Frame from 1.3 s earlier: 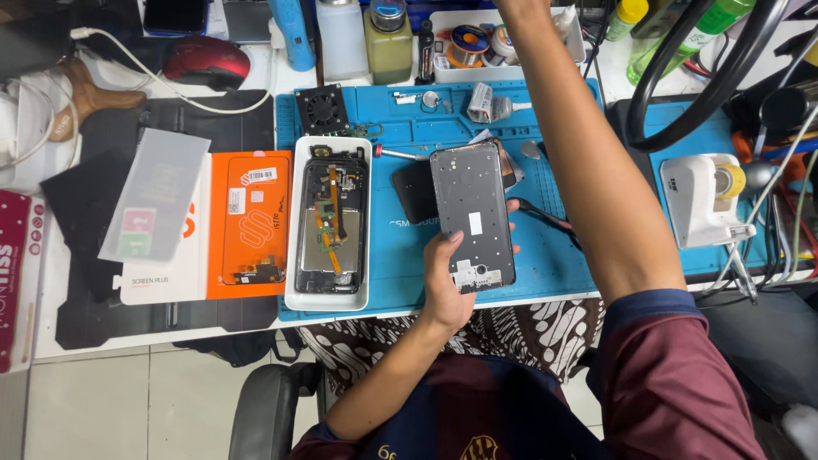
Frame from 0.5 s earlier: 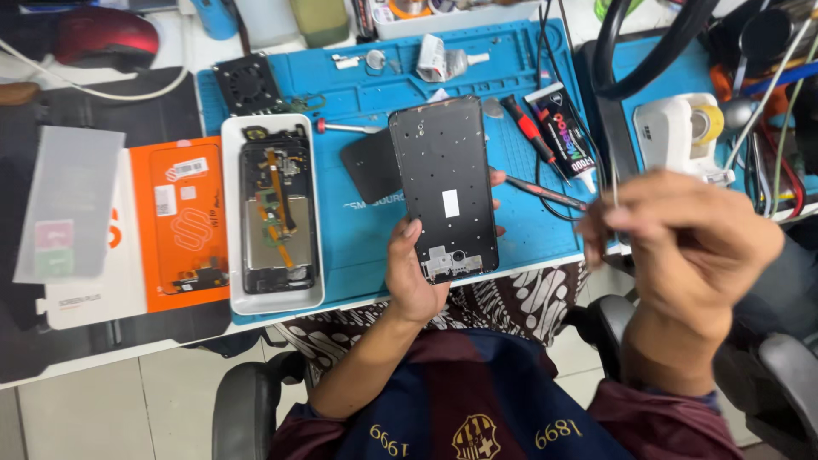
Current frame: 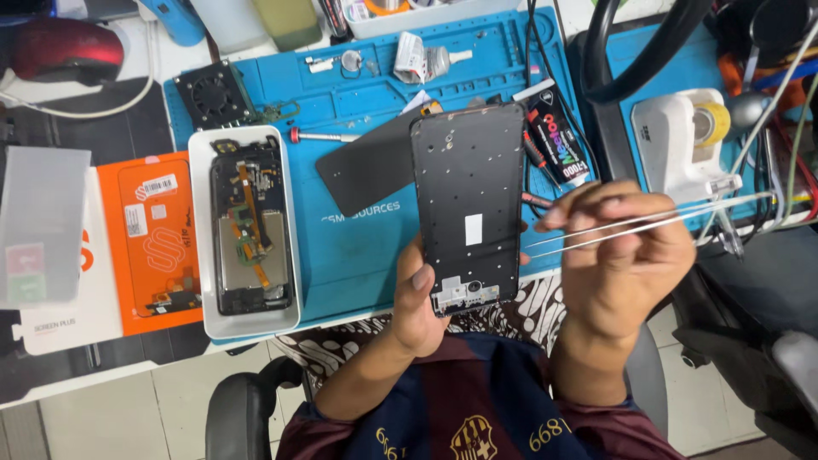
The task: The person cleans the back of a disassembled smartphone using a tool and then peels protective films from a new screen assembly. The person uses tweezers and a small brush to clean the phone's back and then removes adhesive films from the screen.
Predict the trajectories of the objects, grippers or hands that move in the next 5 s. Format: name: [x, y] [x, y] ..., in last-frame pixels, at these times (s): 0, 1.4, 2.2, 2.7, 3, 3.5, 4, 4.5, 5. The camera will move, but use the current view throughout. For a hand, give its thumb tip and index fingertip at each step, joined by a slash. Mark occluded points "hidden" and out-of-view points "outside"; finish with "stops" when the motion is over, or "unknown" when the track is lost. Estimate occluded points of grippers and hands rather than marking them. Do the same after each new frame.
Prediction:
black phone frame: [469, 208] [440, 200] [440, 201] [442, 202] stops
metal tweezers: [639, 224] [553, 205] [555, 206] [555, 205] [554, 207] stops
small white adhesive film: [473, 229] [447, 223] [448, 223] [450, 224] stops
left hand: [427, 271]/[488, 213] [426, 265]/[461, 214] [427, 265]/[461, 215] [433, 266]/[464, 215] [437, 271]/[471, 222] [438, 273]/[473, 225] stops
right hand: [622, 247]/[608, 220] [517, 207]/[532, 204] [517, 205]/[533, 204] [519, 202]/[530, 203] [520, 202]/[530, 206] [520, 207]/[529, 209] [520, 207]/[529, 211] stops

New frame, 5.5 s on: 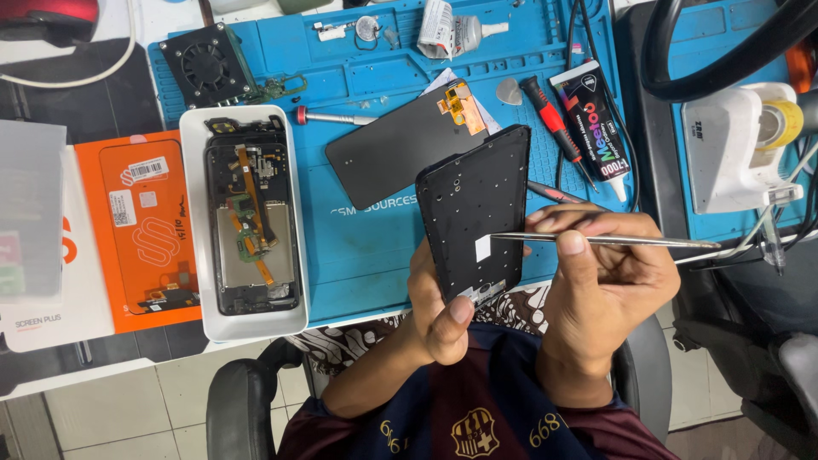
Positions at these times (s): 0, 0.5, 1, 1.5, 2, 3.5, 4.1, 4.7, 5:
left hand: [467, 302]/[508, 245] [464, 308]/[491, 251] [465, 309]/[490, 250] [464, 308]/[491, 251] [463, 305]/[503, 249] [465, 307]/[491, 251] [462, 307]/[487, 254] stops
right hand: [566, 227]/[574, 234] [568, 235]/[578, 238] [562, 231]/[571, 234] [564, 234]/[573, 236] [562, 235]/[569, 237] [565, 235]/[574, 235] [561, 241]/[572, 240] stops

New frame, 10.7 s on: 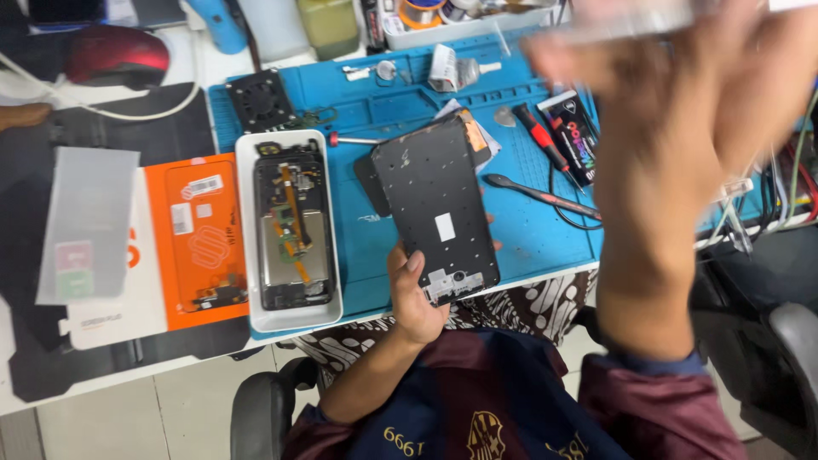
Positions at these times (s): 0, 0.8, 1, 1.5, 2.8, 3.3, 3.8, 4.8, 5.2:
black phone frame: [436, 210] [522, 211] [512, 214] [516, 211] [517, 216] [516, 217] [514, 218] stops
silver craft knife: [633, 23] [643, 231] [641, 239] [631, 243] [620, 251] [618, 250] [617, 252] [614, 257] [615, 260]
small white adhesive film: [445, 226] [523, 223] [514, 224] [520, 226] [519, 230] [518, 231] [517, 232] [515, 233] [509, 234]
left hand: [414, 255]/[463, 206] [534, 232]/[533, 212] [525, 225]/[529, 222] [517, 239]/[519, 217] [523, 240]/[520, 230] [523, 241]/[521, 230] [522, 243]/[518, 233] [520, 245]/[515, 236] [515, 238]/[518, 236]
right hand: [665, 42]/outside [604, 237]/[617, 235] [590, 247]/[607, 241] [575, 242]/[597, 238] [568, 247]/[591, 244] [567, 249]/[587, 245] [566, 250]/[584, 247] [558, 257]/[579, 251] [557, 261]/[580, 254]

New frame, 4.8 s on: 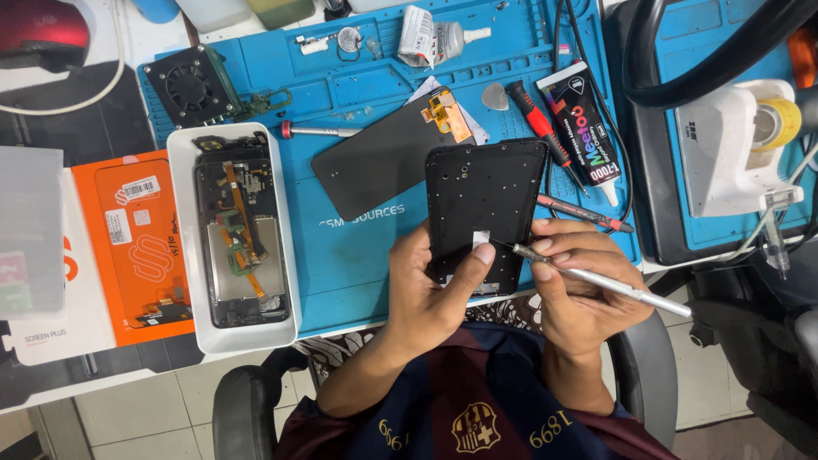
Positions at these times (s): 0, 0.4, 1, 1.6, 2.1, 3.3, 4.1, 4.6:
black phone frame: [482, 218] [479, 219] [484, 217] [471, 225] [429, 231] [383, 217] [424, 191] [429, 206]
silver craft knife: [593, 279] [593, 283] [729, 317] [514, 298] [456, 304] [482, 54] [499, 78] [499, 78]
small white adhesive film: [481, 238] [474, 237] [479, 240] [467, 253] [426, 268] hidden [524, 25] [524, 25]
left hand: [488, 250]/[485, 237] [483, 241]/[489, 236] [487, 247]/[501, 219] [472, 257]/[478, 244] [414, 272]/[435, 232] [322, 240]/[401, 185] [367, 216]/[445, 166] [374, 225]/[451, 176]
right hand: [535, 261]/[559, 256] [533, 266]/[560, 261] [676, 298]/[650, 291] [497, 286]/[481, 247] [449, 289]/[435, 269] [508, 58]/[491, 41] [595, 435]/[584, 425] [689, 292]/[700, 293]

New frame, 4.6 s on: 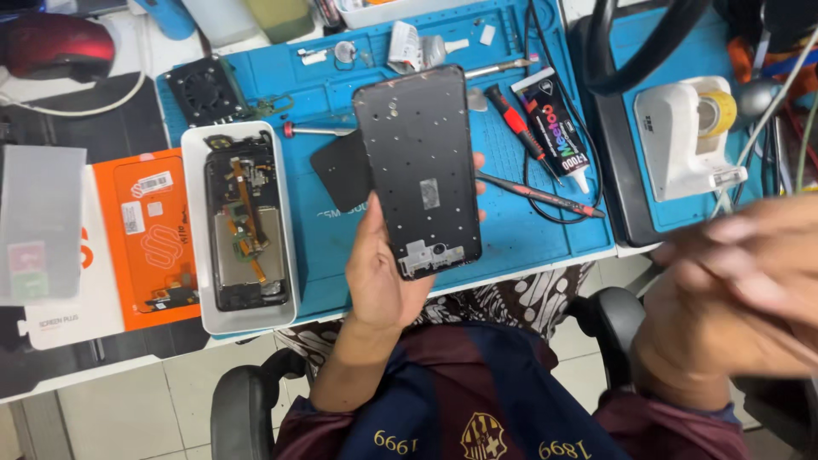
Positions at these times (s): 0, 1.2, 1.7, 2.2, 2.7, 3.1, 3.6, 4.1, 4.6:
black phone frame: [419, 172] [445, 224] [459, 236] [455, 231] [435, 220] [371, 181] [441, 174] [420, 176] [379, 184]
left hand: [371, 189]/[438, 148] [389, 239]/[463, 195] [397, 242]/[480, 209] [398, 234]/[479, 205] [380, 226]/[458, 200] [341, 223]/[372, 147] [447, 239]/[443, 150] [394, 198]/[438, 151] [337, 196]/[387, 146]
right hand: [651, 232]/[661, 233] [577, 167]/[585, 147] [528, 162]/[535, 149] [533, 139]/[533, 148] [611, 135]/[587, 162] [622, 160]/[633, 144] [727, 171]/[716, 183] [641, 205]/[660, 194] [604, 170]/[597, 196]

